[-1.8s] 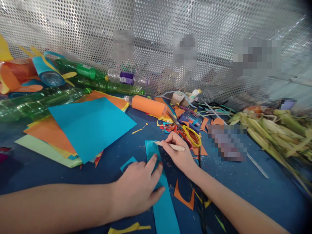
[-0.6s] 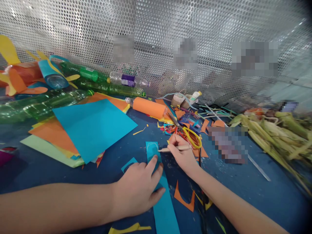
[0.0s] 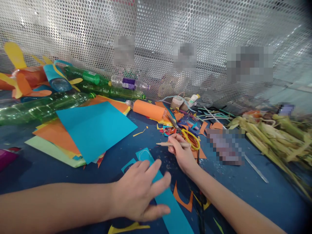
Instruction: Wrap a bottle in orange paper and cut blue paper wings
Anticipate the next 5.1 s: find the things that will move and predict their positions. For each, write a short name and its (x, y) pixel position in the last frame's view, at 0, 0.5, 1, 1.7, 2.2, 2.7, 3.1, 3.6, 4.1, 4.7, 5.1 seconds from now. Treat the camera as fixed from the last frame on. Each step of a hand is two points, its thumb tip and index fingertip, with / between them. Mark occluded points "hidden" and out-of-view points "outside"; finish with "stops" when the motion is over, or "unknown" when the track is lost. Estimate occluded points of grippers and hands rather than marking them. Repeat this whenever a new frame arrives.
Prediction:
long blue paper strip: (165, 192) (162, 188) (152, 177) (165, 190) stops
wooden pencil: (173, 144) (172, 145) (176, 142) (168, 149) (166, 151) (165, 151) (166, 151) (167, 149) (170, 148) (175, 149) (176, 150)
left hand: (168, 214)/(169, 177) (172, 224)/(164, 184) (169, 215)/(167, 180) (163, 188)/(160, 164) stops
right hand: (169, 137)/(170, 143) (169, 137)/(170, 144) (176, 132)/(173, 139) (162, 144)/(168, 149) (159, 146)/(166, 151) (160, 146)/(166, 151) (160, 145)/(166, 151) (160, 144)/(167, 149) (165, 142)/(171, 148) (170, 143)/(177, 149) (171, 144)/(180, 150)

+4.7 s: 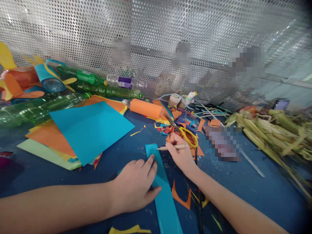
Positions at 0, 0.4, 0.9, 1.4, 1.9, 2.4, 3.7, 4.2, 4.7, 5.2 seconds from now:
wooden pencil: (172, 148) (173, 149) (172, 144) (166, 146) (164, 149) (166, 146) (166, 146) (167, 145) (175, 140) (169, 147)
left hand: (159, 187)/(157, 164) (160, 187)/(156, 164) (159, 187)/(158, 164) (159, 187)/(158, 167) (159, 187)/(157, 167) (159, 187)/(158, 167) (159, 188)/(158, 167) (159, 188)/(158, 167) (158, 183)/(160, 164) (146, 150)/(151, 141)
right hand: (168, 142)/(174, 147) (169, 143)/(177, 148) (171, 134)/(170, 143) (160, 142)/(165, 146) (158, 145)/(164, 150) (160, 142)/(166, 148) (160, 141)/(165, 148) (162, 141)/(167, 148) (173, 133)/(174, 140) (169, 137)/(174, 146)

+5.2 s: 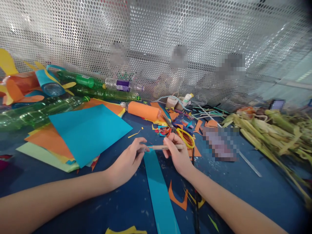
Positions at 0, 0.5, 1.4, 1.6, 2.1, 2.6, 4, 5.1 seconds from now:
long blue paper strip: (159, 190) (159, 190) (159, 190) (159, 190) (159, 190) (157, 188) (154, 146) (142, 149)
wooden pencil: (165, 148) (162, 149) (157, 151) (158, 151) (194, 121) (196, 135) (203, 139) (203, 139)
scissors with red and yellow handles: (174, 130) (174, 130) (174, 130) (174, 130) (174, 130) (174, 130) (170, 142) (169, 140)
left hand: (143, 151)/(147, 142) (143, 154)/(148, 145) (142, 157)/(149, 150) (143, 157)/(150, 150) (150, 162)/(146, 141) (148, 162)/(149, 149) (154, 118)/(150, 111) (157, 120)/(155, 121)
right hand: (165, 138)/(170, 147) (162, 139)/(169, 148) (158, 140)/(160, 150) (157, 140)/(159, 150) (197, 126)/(196, 125) (200, 132)/(200, 135) (162, 144)/(168, 152) (162, 144)/(162, 150)

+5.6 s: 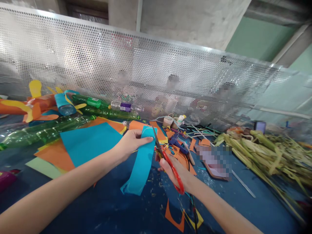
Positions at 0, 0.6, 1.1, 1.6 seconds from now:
long blue paper strip: (142, 161) (147, 165) (149, 165) (153, 166)
right hand: (159, 159)/(157, 164) (160, 155)/(162, 167) (159, 155)/(163, 165) (159, 156)/(164, 167)

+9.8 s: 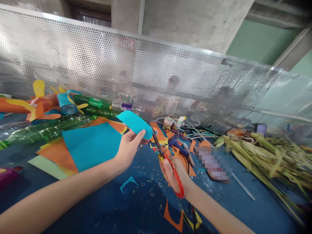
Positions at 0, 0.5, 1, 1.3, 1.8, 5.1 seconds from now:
long blue paper strip: (135, 122) (135, 120) (135, 120) (138, 119) (137, 116) (148, 155)
scissors with red and yellow handles: hidden hidden hidden (163, 159) (164, 159) (172, 150)
left hand: (146, 131)/(148, 133) (145, 130)/(147, 133) (145, 129)/(147, 134) (147, 132)/(149, 137) (148, 133)/(149, 139) (152, 140)/(153, 133)

